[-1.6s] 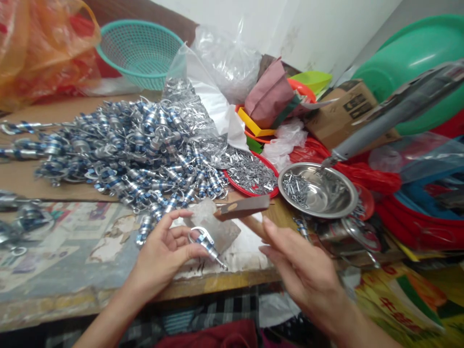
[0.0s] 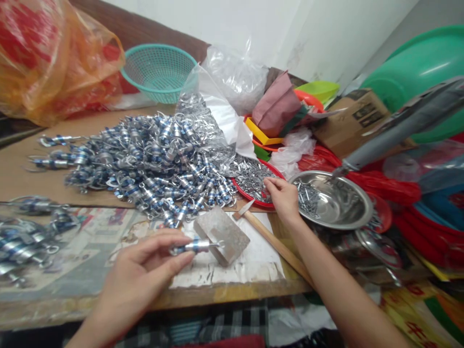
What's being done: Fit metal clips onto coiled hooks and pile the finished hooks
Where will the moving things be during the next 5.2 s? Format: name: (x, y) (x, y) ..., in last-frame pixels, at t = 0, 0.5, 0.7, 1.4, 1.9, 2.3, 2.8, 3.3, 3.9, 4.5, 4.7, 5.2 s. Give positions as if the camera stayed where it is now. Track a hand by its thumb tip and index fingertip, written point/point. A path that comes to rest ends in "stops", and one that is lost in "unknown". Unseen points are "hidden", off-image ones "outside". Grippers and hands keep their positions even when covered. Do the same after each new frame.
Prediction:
wooden-handled hammer: (270, 238) (270, 238) (270, 238) (270, 238) (270, 238) (270, 238) (270, 238) (270, 238) (270, 238) (273, 232) (268, 241) (264, 249)
blue and silver coiled hook: (196, 246) (212, 245) (212, 242) (222, 250) (220, 257) (222, 260) (219, 257) (215, 256) (214, 253) (219, 255) (218, 258) (219, 260)
left hand: (189, 250)/(187, 245) (221, 248)/(224, 241) (219, 247)/(220, 235) (217, 249)/(217, 254) (219, 252)/(206, 220) (220, 250)/(204, 218) (218, 248)/(199, 213) (217, 249)/(199, 213) (215, 251)/(206, 239) (215, 250)/(202, 234) stops
right hand: (262, 182)/(258, 180) (219, 240)/(216, 249) (221, 242)/(216, 255) (235, 263)/(220, 259) (229, 253)/(223, 249) (260, 193)/(255, 192) (247, 213)/(239, 212) (227, 257)/(214, 252) (233, 259)/(212, 254) (269, 242)/(265, 232) (278, 262)/(267, 233) (274, 259)/(259, 235)

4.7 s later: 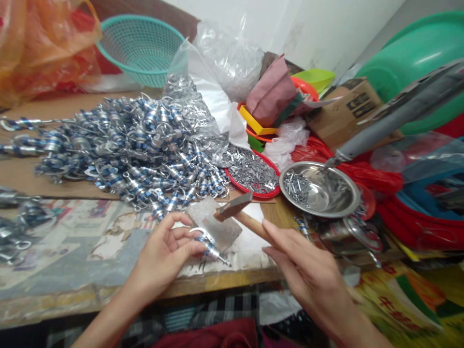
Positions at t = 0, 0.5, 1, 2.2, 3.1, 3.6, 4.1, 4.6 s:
blue and silver coiled hook: (210, 247) (211, 249) (212, 240) (209, 237) (206, 242) (206, 245) (209, 246) (203, 241)
left hand: (207, 242)/(190, 225) (208, 243)/(192, 224) (206, 237)/(205, 233) (204, 238)/(201, 218) (200, 235)/(203, 239) (206, 239)/(195, 212) (209, 239)/(198, 209) (210, 241)/(199, 210)
right hand: (271, 250)/(260, 222) (266, 248)/(252, 224) (255, 187)/(250, 183) (217, 231)/(208, 220) (225, 246)/(206, 243) (254, 185)/(248, 180) (248, 188)/(241, 187) (219, 244)/(201, 236)

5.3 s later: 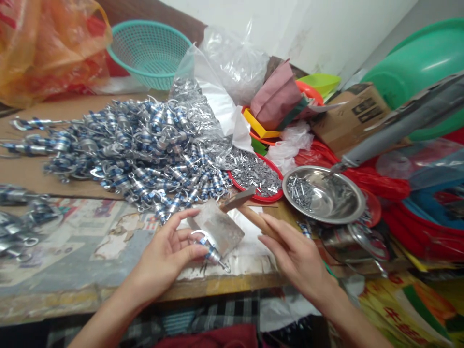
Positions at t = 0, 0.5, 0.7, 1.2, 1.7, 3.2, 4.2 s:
wooden-handled hammer: (264, 225) (254, 254) (259, 225) (269, 229) stops
left hand: (211, 244)/(199, 213) (213, 243)/(199, 211) (210, 247)/(206, 231) (212, 247)/(216, 245) (212, 248)/(212, 227) (217, 252)/(207, 221) (211, 250)/(202, 216)
right hand: (265, 237)/(259, 218) (263, 258)/(245, 234) (256, 228)/(250, 213) (259, 189)/(254, 175) (217, 237)/(208, 242) (225, 245)/(219, 238) (225, 230)/(214, 230)

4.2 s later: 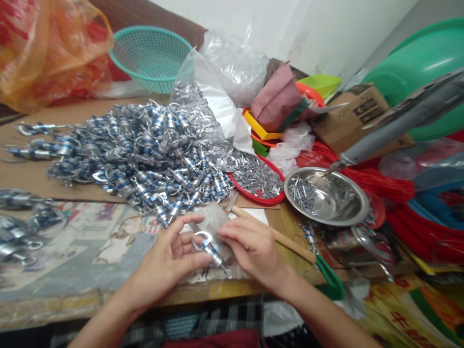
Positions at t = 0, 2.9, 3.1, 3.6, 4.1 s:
blue and silver coiled hook: (212, 250) (11, 245) stops
blue and silver coiled hook: hidden hidden (174, 216) (215, 241) (212, 240)
right hand: (227, 233)/(216, 234) (252, 187)/(248, 187) (255, 188)/(251, 181) (250, 188)/(249, 189) (238, 201)/(232, 200)

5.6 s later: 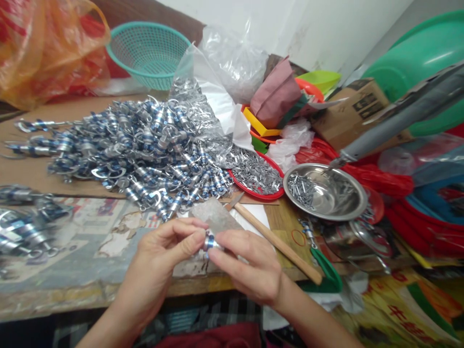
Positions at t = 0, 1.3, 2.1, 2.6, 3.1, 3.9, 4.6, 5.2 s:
wooden-handled hammer: (273, 239) (273, 239) (273, 239) (273, 239) (273, 239) (259, 224) (260, 243) (274, 228)
left hand: (203, 234)/(203, 240) (211, 236)/(196, 210) (210, 240)/(196, 230) (209, 239)/(193, 228) (211, 240)/(201, 226) (212, 238)/(198, 221) (210, 237)/(195, 216) (206, 236)/(210, 238)
right hand: (224, 262)/(205, 259) (252, 182)/(245, 174) (259, 182)/(255, 180) (254, 184)/(249, 186) (221, 239)/(220, 244) (255, 229)/(252, 216) (271, 260)/(251, 236) (259, 188)/(252, 185)

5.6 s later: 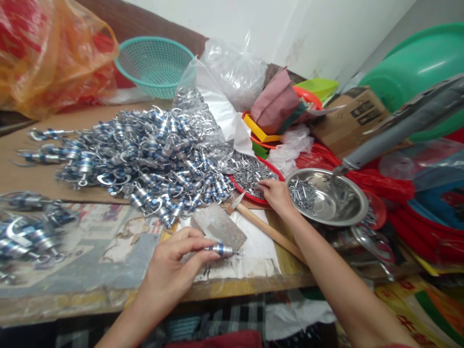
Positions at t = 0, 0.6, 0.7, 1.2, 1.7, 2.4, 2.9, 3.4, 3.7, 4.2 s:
blue and silver coiled hook: (220, 250) (213, 248) (213, 250) (221, 252) (215, 257) (214, 253) (212, 254) (213, 251) (208, 246) (212, 252)
left hand: (214, 249)/(221, 246) (213, 251)/(217, 234) (213, 252)/(220, 244) (210, 247)/(220, 249) (211, 248)/(214, 248) (215, 245)/(203, 217) stops
right hand: (259, 186)/(255, 185) (217, 251)/(215, 254) (220, 251)/(219, 251) (232, 264)/(217, 261) (219, 268)/(217, 257) (251, 189)/(246, 186) (236, 213)/(235, 216) (225, 238)/(214, 244) (218, 263)/(207, 263) (257, 227)/(256, 221)

